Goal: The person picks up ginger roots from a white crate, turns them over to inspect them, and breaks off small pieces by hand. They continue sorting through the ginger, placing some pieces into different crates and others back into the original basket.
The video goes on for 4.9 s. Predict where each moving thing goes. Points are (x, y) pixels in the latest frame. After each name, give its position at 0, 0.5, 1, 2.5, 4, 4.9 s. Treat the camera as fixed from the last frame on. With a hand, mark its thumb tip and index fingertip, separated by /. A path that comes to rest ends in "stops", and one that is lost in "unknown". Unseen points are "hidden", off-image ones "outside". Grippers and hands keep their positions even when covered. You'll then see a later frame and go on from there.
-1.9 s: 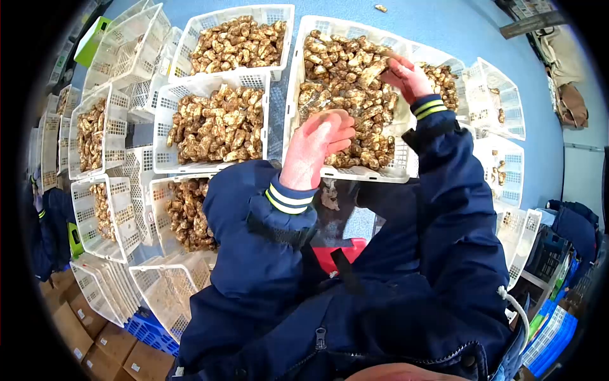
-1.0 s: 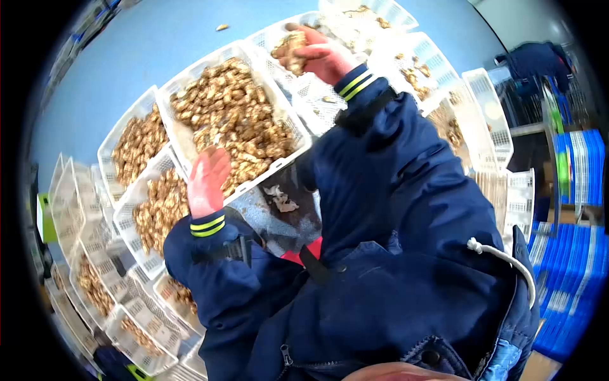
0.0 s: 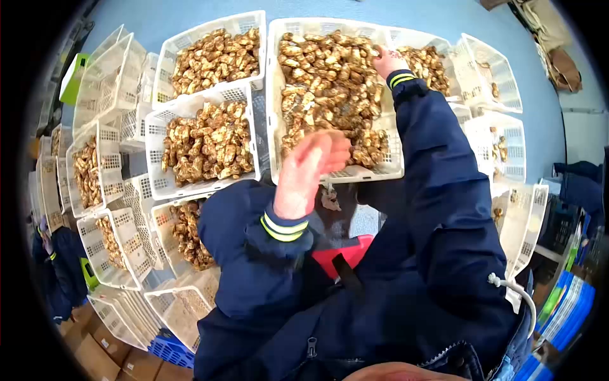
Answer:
pale curved ginger root: hidden (369, 54) (349, 101) hidden hidden hidden
stubby brown ginger root with white tip: hidden hidden hidden (308, 98) (324, 118) (429, 74)
left hand: (325, 139)/(337, 132) (325, 133)/(343, 132) (317, 135)/(326, 130) (331, 165)/(339, 169) (315, 141)/(319, 122) (352, 173)/(355, 157)
right hand: (373, 54)/(377, 43) (369, 49)/(369, 38) (363, 110)/(349, 75) (306, 100)/(312, 89) (349, 100)/(322, 83) (429, 64)/(418, 55)

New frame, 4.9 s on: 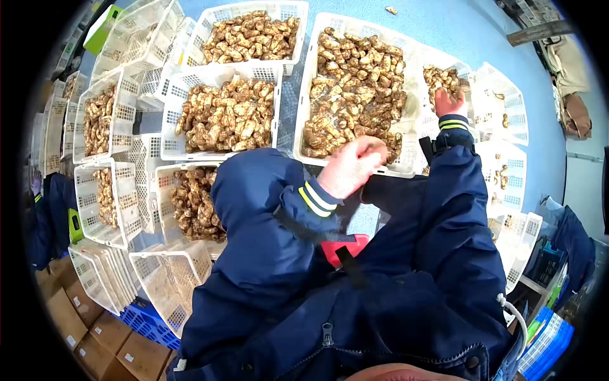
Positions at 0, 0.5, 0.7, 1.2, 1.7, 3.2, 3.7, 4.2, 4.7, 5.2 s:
elongated brown mottled ginger root: hidden (330, 91) (333, 93) (360, 112) (355, 117) (348, 100) (351, 109) (348, 110) (339, 113) (200, 82)
left hand: (379, 156)/(381, 144) (366, 134)/(374, 129) (355, 129)/(364, 123) (361, 124)/(364, 122) (360, 126)/(348, 105) (289, 93)/(341, 77) (294, 96)/(346, 81) (315, 93)/(342, 81) (325, 101)/(338, 87) (326, 98)/(358, 96)
right hand: (452, 82)/(444, 72) (319, 104)/(324, 100) (341, 87)/(335, 81) (379, 115)/(365, 93) (371, 117)/(364, 93) (386, 111)/(377, 99) (368, 130)/(371, 102) (393, 109)/(391, 89) (389, 108)/(382, 91) (377, 106)/(371, 97)

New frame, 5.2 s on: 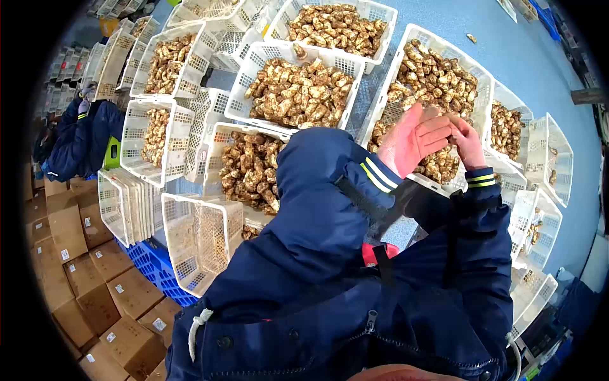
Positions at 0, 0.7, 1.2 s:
small brown ginger root: hidden (384, 151) (423, 117)
left hand: (413, 102)/(439, 109) (412, 100)/(435, 102) (392, 96)/(404, 93)
right hand: (448, 125)/(444, 115) (389, 129)/(386, 123) (433, 117)/(423, 104)

